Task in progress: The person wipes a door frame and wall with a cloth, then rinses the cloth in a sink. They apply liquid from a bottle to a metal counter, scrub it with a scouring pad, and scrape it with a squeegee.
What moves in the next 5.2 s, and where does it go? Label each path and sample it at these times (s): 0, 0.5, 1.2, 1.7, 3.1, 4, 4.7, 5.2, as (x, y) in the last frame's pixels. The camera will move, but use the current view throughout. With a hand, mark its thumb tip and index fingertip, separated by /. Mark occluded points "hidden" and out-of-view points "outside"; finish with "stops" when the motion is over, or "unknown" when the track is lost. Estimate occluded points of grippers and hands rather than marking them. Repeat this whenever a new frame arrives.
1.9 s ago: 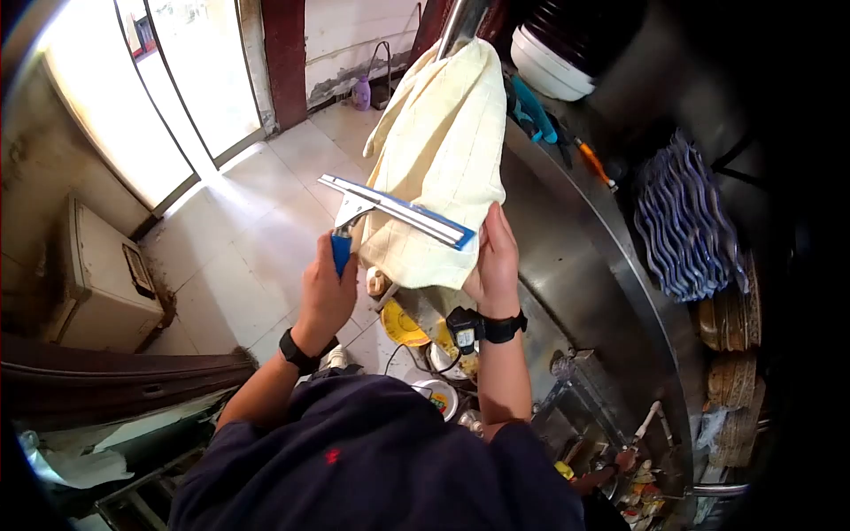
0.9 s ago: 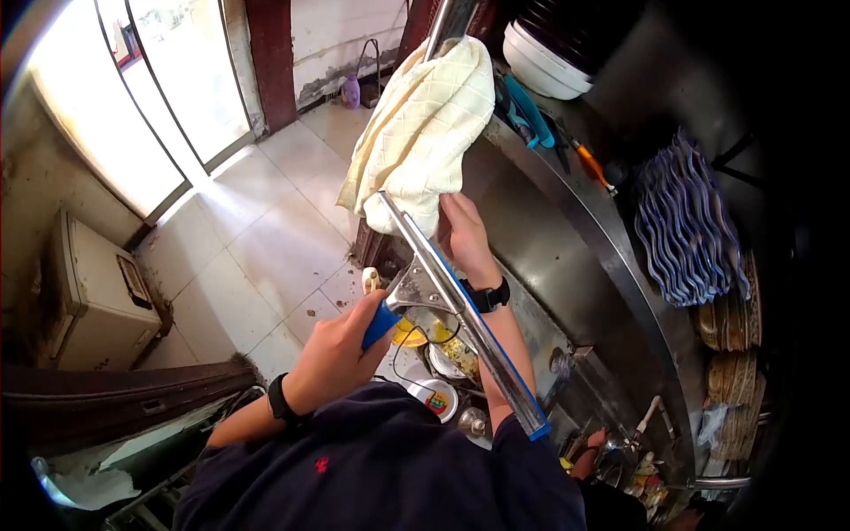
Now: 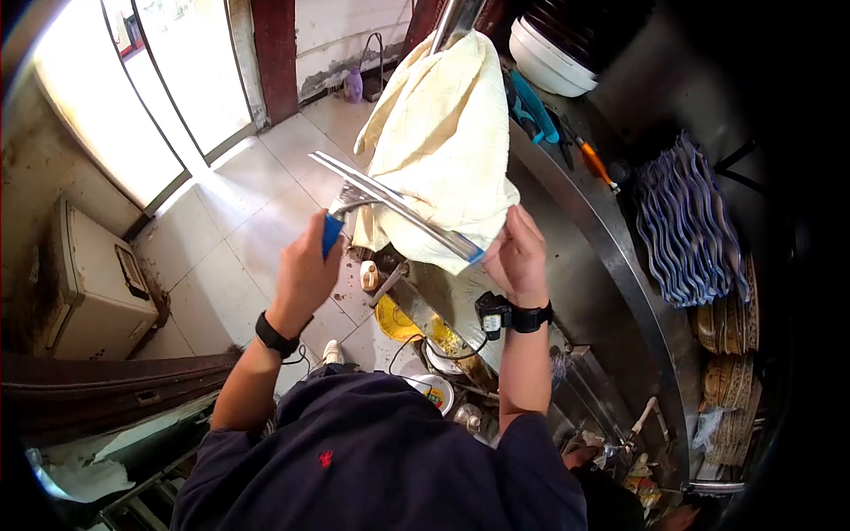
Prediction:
metal squeegee with blue handle: (372, 199) (273, 252) (490, 332) (526, 351) (532, 396) (508, 347) (498, 339) (530, 390)
steel wool scouring pad: hidden hidden (568, 368) (564, 366) (505, 437) (504, 429) (504, 426) (497, 443)
left hand: (338, 240)/(327, 214) (264, 285)/(255, 280) (473, 330)/(478, 319) (516, 348)/(522, 336) (534, 383)/(541, 382) (507, 338)/(515, 331) (496, 327)/(505, 321) (528, 379)/(536, 378)
right hand: (513, 207)/(478, 184) (463, 229)/(451, 216) (512, 381)/(513, 379) (562, 375)/(567, 374) (488, 437)/(486, 439) (488, 428)/(487, 431) (486, 427)/(485, 428) (481, 443)/(478, 445)

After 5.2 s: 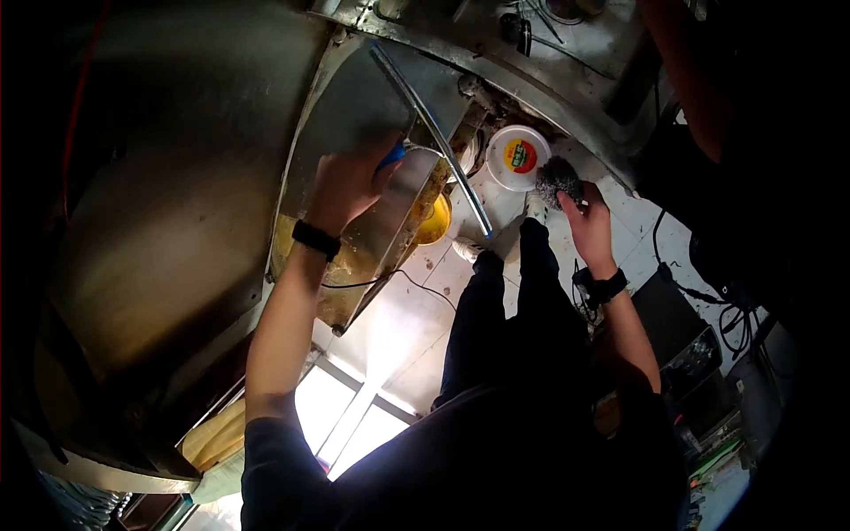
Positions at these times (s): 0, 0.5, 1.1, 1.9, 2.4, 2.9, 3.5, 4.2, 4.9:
metal squeegee with blue handle: (425, 141) (429, 117) (404, 108) (366, 160) (328, 250) (315, 297) (322, 302) (337, 328) (335, 328)
steel wool scouring pad: (559, 182) (561, 184) (546, 192) (533, 200) (500, 219) (467, 252) (463, 268) (484, 258) (486, 263)
left hand: (398, 165)/(395, 136) (404, 138)/(401, 112) (378, 129)/(368, 106) (344, 182)/(335, 159) (316, 272)/(306, 256) (307, 316)/(296, 302) (317, 324)/(307, 312) (332, 346)/(328, 345) (331, 344)/(328, 342)
right hand: (562, 196)/(568, 188) (566, 201)/(572, 191) (554, 205)/(561, 197) (540, 212)/(549, 202) (510, 227)/(518, 219) (480, 251)/(488, 244) (480, 267)/(486, 254) (498, 256)/(506, 241) (501, 261)/(508, 243)

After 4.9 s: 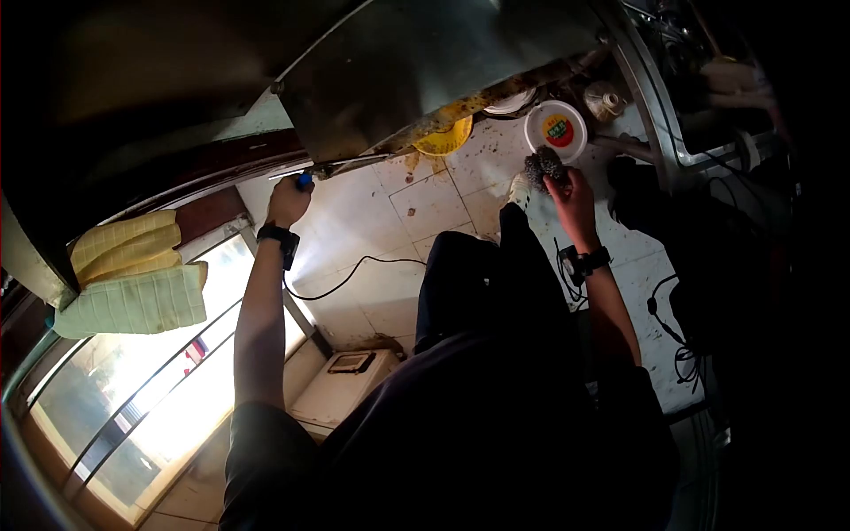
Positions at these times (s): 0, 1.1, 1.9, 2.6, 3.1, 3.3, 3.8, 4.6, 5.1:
metal squeegee with blue handle: (323, 169) (321, 171) (552, 22) (525, 14) (386, 93) (359, 126) (331, 167) (283, 195) (370, 150)
steel wool scouring pad: (545, 167) (517, 169) (569, 193) (592, 213) (560, 199) (546, 192) (534, 189) (540, 173) (542, 178)
left hand: (310, 183)/(304, 181) (313, 185)/(306, 184) (526, 28)/(517, 11) (501, 16)/outside (369, 108)/(356, 95) (345, 143)/(335, 136) (320, 181)/(314, 181) (291, 212)/(285, 207) (371, 172)/(361, 167)
right hand: (546, 179)/(556, 170) (518, 180)/(526, 177) (572, 200)/(577, 200) (592, 220)/(598, 219) (561, 205)/(569, 203) (547, 197)/(556, 195) (534, 194)/(545, 193) (539, 182)/(556, 173) (541, 186)/(558, 177)

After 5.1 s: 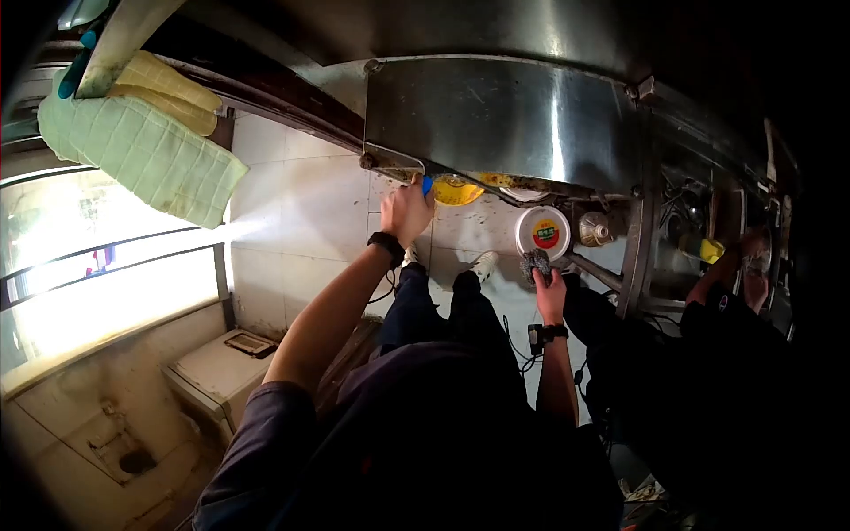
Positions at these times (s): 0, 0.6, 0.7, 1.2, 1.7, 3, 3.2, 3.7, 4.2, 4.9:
metal squeegee with blue handle: (438, 173) (438, 209) (437, 221) (543, 181) (633, 155) (457, 142) (443, 154) (444, 191) (438, 187) (410, 152)
steel wool scouring pad: (535, 264) (539, 269) (540, 269) (547, 277) (541, 296) (533, 291) (530, 278) (525, 271) (528, 271) (515, 279)
left hand: (430, 191)/(420, 181) (435, 236)/(426, 229) (432, 245)/(424, 234) (526, 197)/(527, 174) (620, 159)/(626, 146) (446, 150)/(436, 143) (434, 163)/(421, 159) (441, 207)/(436, 205) (429, 213)/(422, 195) (402, 162)/(392, 161)
right hand: (534, 270)/(546, 269) (538, 275)/(553, 274) (540, 274)/(555, 273) (542, 280)/(549, 282) (542, 301)/(547, 304) (530, 295)/(538, 299) (525, 284)/(536, 285) (523, 278)/(535, 275) (528, 277)/(540, 278) (512, 284)/(525, 287)

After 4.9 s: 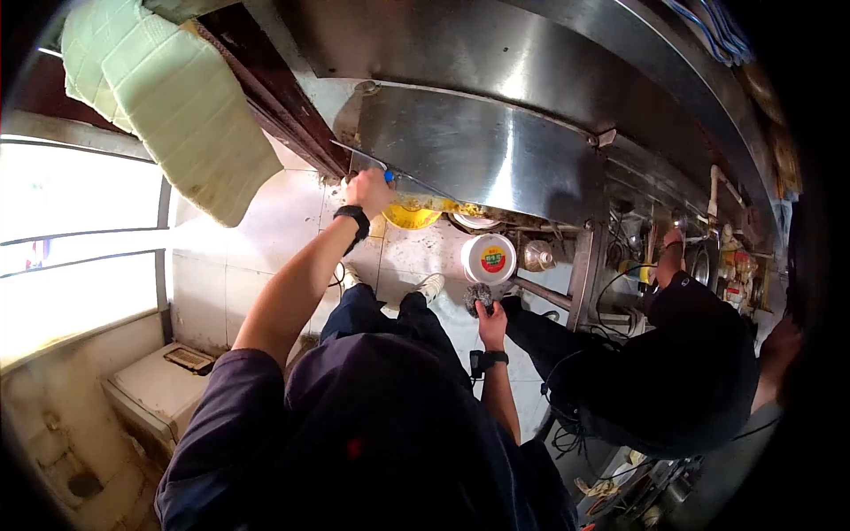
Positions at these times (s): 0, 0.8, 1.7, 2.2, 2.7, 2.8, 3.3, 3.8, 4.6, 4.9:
metal squeegee with blue handle: (400, 175) (393, 175) (422, 221) (444, 234) (547, 217) (571, 208) (587, 187) (580, 187) (416, 171) (430, 185)
steel wool scouring pad: (478, 297) (484, 297) (485, 299) (487, 296) (491, 310) (493, 318) (507, 350) (498, 345) (481, 323) (488, 321)
left hand: (391, 183)/(380, 182) (383, 185)/(379, 180) (415, 234)/(410, 232) (436, 250)/(425, 245) (532, 223)/(533, 210) (556, 212)/(556, 200) (579, 184)/(577, 171) (574, 184)/(569, 172) (406, 173)/(393, 171) (428, 190)/(407, 189)
right hand: (476, 302)/(487, 305) (481, 303)/(492, 302) (483, 303)/(493, 305) (486, 302)/(496, 304) (489, 314)/(495, 318) (493, 322)/(498, 327) (506, 352)/(509, 355) (500, 346)/(499, 352) (481, 322)/(486, 325) (485, 321)/(493, 322)

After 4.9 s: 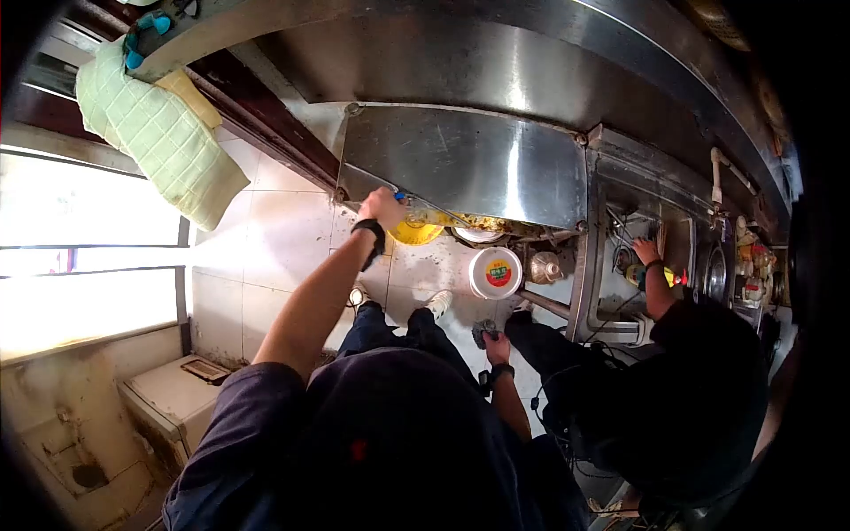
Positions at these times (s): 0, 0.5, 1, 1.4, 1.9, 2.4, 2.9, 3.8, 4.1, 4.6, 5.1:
metal squeegee with blue handle: (409, 195) (414, 250) (374, 192) (355, 157) (331, 147) (330, 140) (334, 152) (337, 186) (348, 204) (360, 247) (417, 284)
steel wool scouring pad: (485, 332) (482, 336) (475, 329) (463, 342) (431, 348) (426, 347) (428, 346) (442, 335) (447, 329) (464, 301) (457, 350)
left hand: (406, 200)/(389, 201) (413, 253)/(399, 253) (365, 203)/(356, 195) (341, 164)/(337, 155) (320, 150)/(316, 142) (318, 143)/(311, 140) (323, 152)/(314, 148) (325, 185)/(317, 180) (340, 215)/(331, 209) (343, 265)/(340, 253) (391, 287)/(380, 288)
right hand: (481, 332)/(491, 334) (480, 337)/(491, 337) (471, 330)/(482, 331) (462, 343)/(468, 347) (430, 350)/(436, 355) (424, 348)/(431, 355) (427, 347)/(434, 353) (440, 336)/(447, 341) (446, 330)/(454, 334) (457, 308)/(469, 305) (452, 353)/(462, 355)

